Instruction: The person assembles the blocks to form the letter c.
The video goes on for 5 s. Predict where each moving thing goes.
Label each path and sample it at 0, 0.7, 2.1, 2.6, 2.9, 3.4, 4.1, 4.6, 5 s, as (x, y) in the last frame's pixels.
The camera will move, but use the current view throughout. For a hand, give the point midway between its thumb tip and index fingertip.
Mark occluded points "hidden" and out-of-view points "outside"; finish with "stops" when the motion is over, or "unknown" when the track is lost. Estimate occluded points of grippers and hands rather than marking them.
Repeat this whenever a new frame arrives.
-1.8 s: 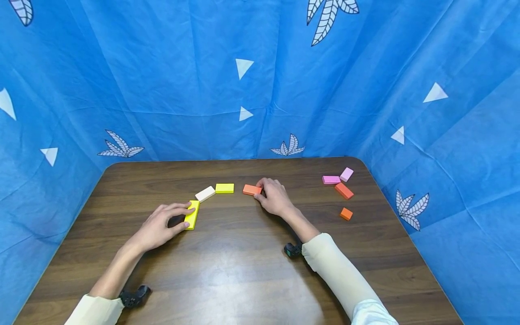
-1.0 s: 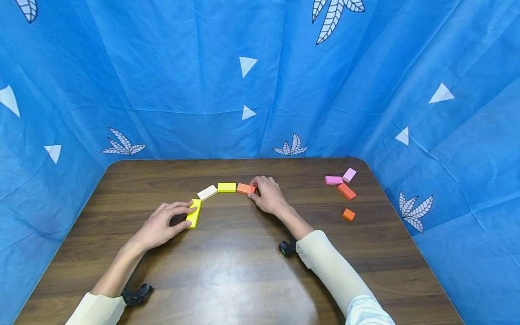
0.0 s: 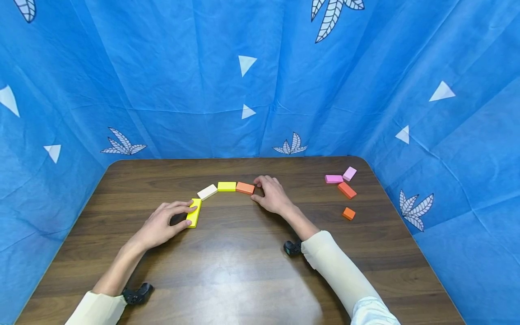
orange rectangular block: (347, 190) (347, 190) (348, 190) (344, 191) (339, 192) (326, 196) (306, 204) (296, 207) (286, 211)
right hand: (252, 191) (306, 203) (353, 194) (350, 194) (343, 195) (330, 198) (309, 207) (298, 211) (288, 213)

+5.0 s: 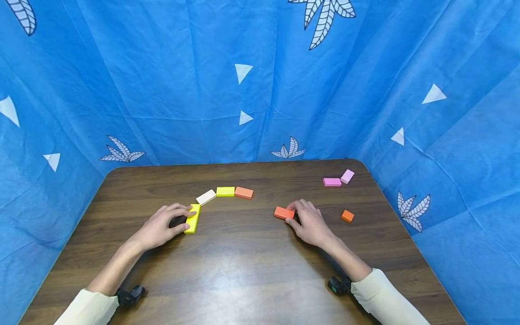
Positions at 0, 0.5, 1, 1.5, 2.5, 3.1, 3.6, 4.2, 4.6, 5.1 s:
orange rectangular block: (284, 214) (274, 217) (263, 221) (252, 223) (230, 231) (219, 235) (210, 240) (200, 241) stops
right hand: (287, 217) (276, 220) (266, 224) (254, 225) (231, 233) (221, 238) (211, 247) (200, 251) stops

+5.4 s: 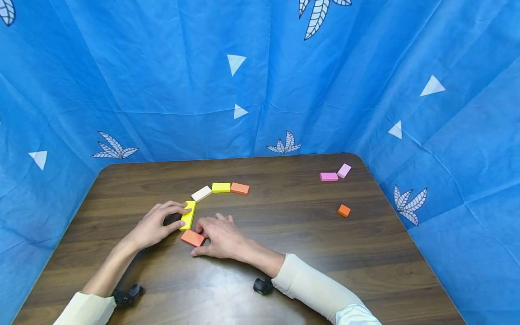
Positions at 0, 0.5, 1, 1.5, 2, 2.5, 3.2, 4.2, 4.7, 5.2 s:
bright pink block: (328, 176) (328, 176) (328, 176) (328, 176) (328, 176) (328, 176) (327, 178) (318, 186) (312, 191) (301, 197)
right hand: (192, 248) (210, 237) (241, 222) (283, 206) (312, 191) (329, 176) (332, 180) (323, 188) (316, 193) (305, 199)

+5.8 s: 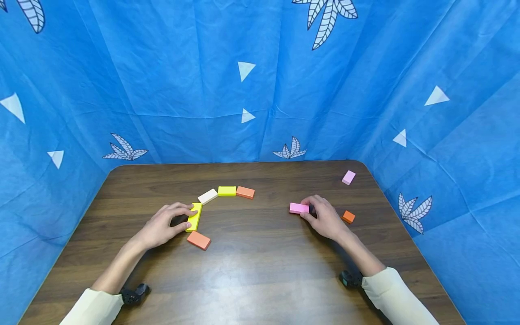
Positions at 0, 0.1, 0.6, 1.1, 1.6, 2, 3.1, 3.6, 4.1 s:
bright pink block: (299, 209) (298, 209) (292, 214) (284, 219) (272, 224) (263, 227) (236, 234) (227, 240) (222, 244)
right hand: (301, 211) (300, 213) (294, 217) (286, 223) (274, 227) (265, 230) (237, 239) (228, 245) (223, 248)

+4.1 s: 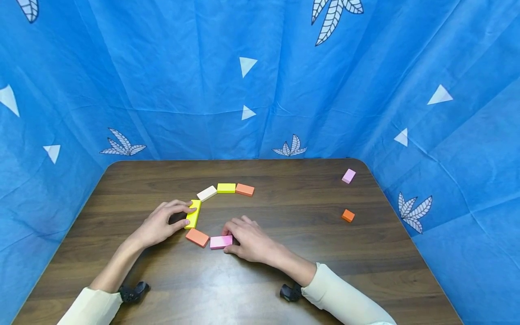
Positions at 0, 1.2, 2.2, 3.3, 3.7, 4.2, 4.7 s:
right hand: (222, 247) (219, 248) (222, 245) (317, 200) (336, 191) (355, 179) (353, 176)

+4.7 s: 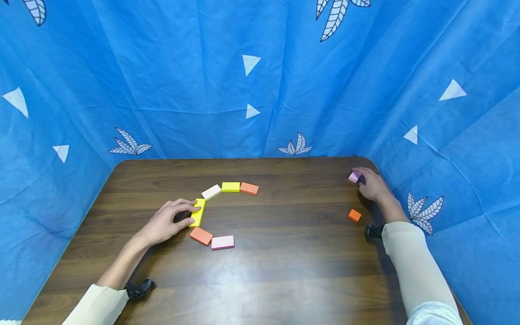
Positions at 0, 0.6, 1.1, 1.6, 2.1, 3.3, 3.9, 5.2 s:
light pink block: (354, 176) (354, 179) (347, 181) (341, 186) (331, 193) (315, 204) (305, 209) (282, 222)
right hand: (360, 176) (360, 180) (355, 183) (347, 189) (337, 195) (320, 206) (309, 211) (284, 223)

